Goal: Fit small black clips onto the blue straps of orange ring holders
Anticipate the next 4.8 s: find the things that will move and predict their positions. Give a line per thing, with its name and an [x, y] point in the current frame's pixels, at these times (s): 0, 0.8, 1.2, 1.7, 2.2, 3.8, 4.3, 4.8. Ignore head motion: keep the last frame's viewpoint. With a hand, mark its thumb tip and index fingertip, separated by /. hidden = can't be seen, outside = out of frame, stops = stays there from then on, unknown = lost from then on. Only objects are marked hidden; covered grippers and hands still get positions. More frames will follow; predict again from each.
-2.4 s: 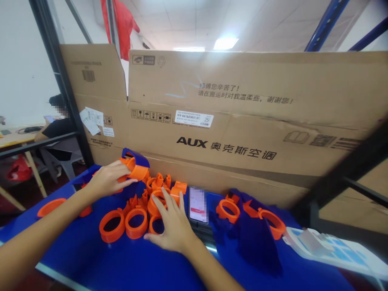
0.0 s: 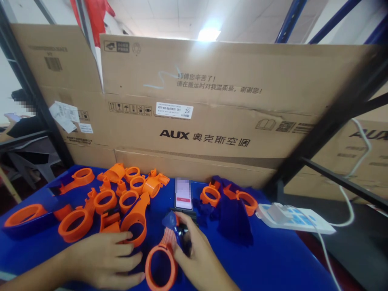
orange ring holder: [162, 260] [198, 225] [183, 228] [184, 230] [184, 230] [179, 235] [166, 225] [175, 231]
blue strap: [173, 223] [195, 202] [184, 209] [185, 211] [186, 212] [185, 213] [240, 205] [229, 214]
small blue cap: hidden hidden hidden hidden hidden [187, 197] [169, 187] [179, 192]
left hand: [129, 269]/[143, 276] [189, 188]/[189, 186] [183, 192]/[182, 186] [181, 190]/[181, 189] [181, 192]/[179, 189] [182, 193]/[181, 191] [165, 184]/[166, 191] [175, 188]/[177, 190]
right hand: [177, 238]/[176, 210] [198, 195]/[194, 193] [187, 201]/[192, 211] [193, 204]/[185, 211] [194, 205]/[185, 210] [189, 208]/[192, 217] [249, 191]/[248, 189] [236, 198]/[237, 193]

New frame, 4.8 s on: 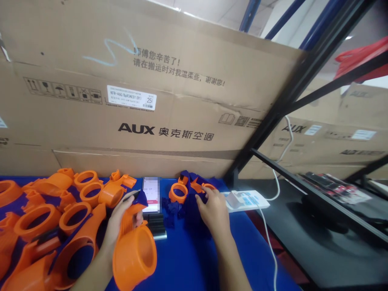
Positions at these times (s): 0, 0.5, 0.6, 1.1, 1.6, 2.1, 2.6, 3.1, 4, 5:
orange ring holder: [133, 249] [147, 252] [149, 252] [149, 254] [142, 251] [152, 250] [149, 254] [148, 258] [144, 250] [107, 242]
small blue cap: [140, 198] [153, 208] [155, 209] [157, 214] [154, 205] [154, 204] [156, 207] [163, 212] [193, 203] hidden
left hand: [134, 194]/[139, 195] [149, 203]/[151, 203] [151, 204]/[153, 205] [153, 206]/[154, 213] [145, 200]/[146, 208] [152, 202]/[150, 205] [154, 203]/[154, 208] [156, 206]/[157, 211] [150, 202]/[149, 203] [109, 190]/[114, 187]
right hand: [200, 192]/[201, 186] [156, 219]/[155, 212] [157, 217]/[159, 216] [163, 219]/[162, 225] [161, 216]/[156, 204] [159, 218]/[155, 197] [163, 217]/[155, 199] [166, 213]/[159, 203] [188, 196]/[186, 196] [162, 221]/[160, 219]

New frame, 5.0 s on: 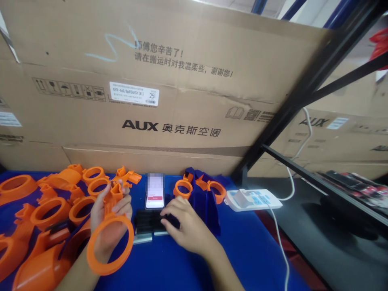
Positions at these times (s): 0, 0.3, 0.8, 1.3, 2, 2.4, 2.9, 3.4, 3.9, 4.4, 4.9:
orange ring holder: [111, 234] [115, 234] [140, 254] [147, 247] [116, 230] [147, 228] [190, 196] [251, 266] [242, 248] stops
orange ring holder: [183, 188] [183, 188] [183, 188] [183, 188] [183, 188] [183, 188] [183, 188] [183, 188] [183, 188] [182, 190] [172, 187]
left hand: [113, 185]/[118, 183] [117, 186]/[122, 185] [152, 198]/[154, 202] [155, 204]/[154, 202] [111, 184]/[114, 188] [127, 188]/[137, 191] [158, 206]/[161, 198] [157, 208]/[161, 207] [156, 205]/[160, 205] [149, 199]/[153, 200] [148, 197]/[151, 189]
right hand: [165, 217]/[163, 215] [161, 222]/[159, 220] [165, 207]/[161, 201] [170, 202]/[170, 205] [148, 241]/[147, 238] [149, 257]/[150, 207] [186, 203]/[197, 178] [239, 271]/[254, 244] [212, 214]/[212, 200] [188, 185]/[191, 186] [179, 182]/[177, 186]

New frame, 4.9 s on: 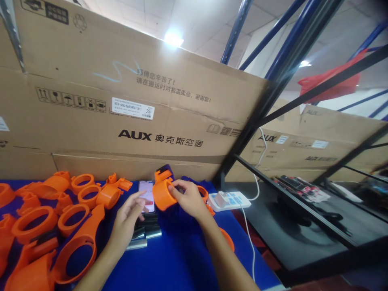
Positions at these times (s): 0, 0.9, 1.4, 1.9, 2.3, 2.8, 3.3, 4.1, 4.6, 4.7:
orange ring holder: [164, 191] [140, 242] [139, 243] [138, 242] [129, 243] [130, 240] [139, 243] [142, 247] [139, 245] [141, 243]
blue strap: [166, 172] [145, 218] [141, 216] [141, 214] [143, 214] [188, 209] hidden hidden hidden hidden
small blue cap: hidden hidden hidden hidden hidden [132, 194] [146, 200] [150, 206] [144, 200] [145, 200]
left hand: [143, 200]/[145, 193] [144, 195]/[144, 193] [140, 194]/[140, 196] [138, 193]/[139, 193] [128, 191]/[138, 191] [124, 191]/[131, 194] [141, 197]/[134, 210] [146, 201]/[141, 214] [140, 196]/[143, 202] [142, 198]/[143, 197]
right hand: [170, 186]/[168, 190] [150, 208]/[151, 207] [148, 208]/[151, 219] [148, 206]/[153, 219] [148, 205]/[147, 216] [193, 193]/[196, 200] [181, 187]/[179, 191] [153, 211]/[148, 206] [151, 210]/[147, 197] [151, 211]/[147, 195]

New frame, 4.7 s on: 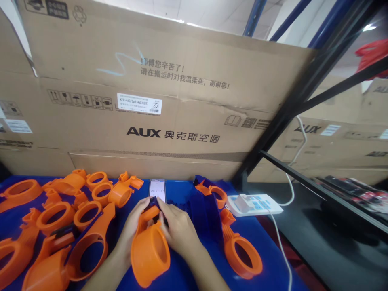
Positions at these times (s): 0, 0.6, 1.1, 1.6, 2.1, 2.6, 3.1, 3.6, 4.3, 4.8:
orange ring holder: [150, 249] [151, 251] [151, 256] [140, 260] [150, 254] [154, 260] [136, 251] [110, 235] [128, 237] [149, 266]
small blue cap: [154, 202] [157, 205] [159, 208] [173, 208] [193, 207] hidden hidden hidden hidden hidden
small black clip: hidden hidden hidden hidden hidden hidden [175, 197] [164, 219] hidden hidden
left hand: [151, 200]/[153, 198] [155, 200]/[153, 206] [155, 202]/[155, 208] [153, 203]/[155, 212] [151, 200]/[152, 203] [157, 206]/[157, 209] [133, 196]/[138, 195] [113, 191]/[121, 195] [127, 190]/[130, 191] [159, 209]/[160, 207]
right hand: [161, 214]/[156, 196] [159, 219]/[156, 199] [160, 216]/[157, 198] [176, 207]/[168, 205] [199, 206]/[193, 201] [174, 208]/[169, 199] [177, 201]/[173, 194] [161, 221]/[160, 217] [158, 216]/[154, 215] [161, 209]/[160, 211]

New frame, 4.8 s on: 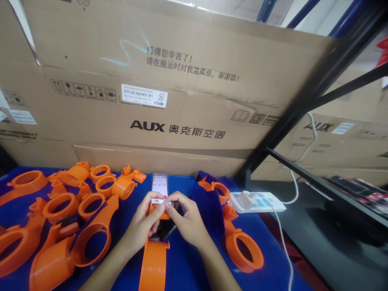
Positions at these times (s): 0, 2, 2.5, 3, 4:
orange ring holder: [153, 257] [156, 218] [145, 217] [117, 231] [86, 238]
orange ring holder: [95, 239] [95, 239] [94, 244] [60, 241] [167, 233]
right hand: [164, 203]/[164, 205] [160, 238]/[161, 196] [140, 224]/[152, 196] [111, 244]/[124, 219] [168, 197]/[164, 192]

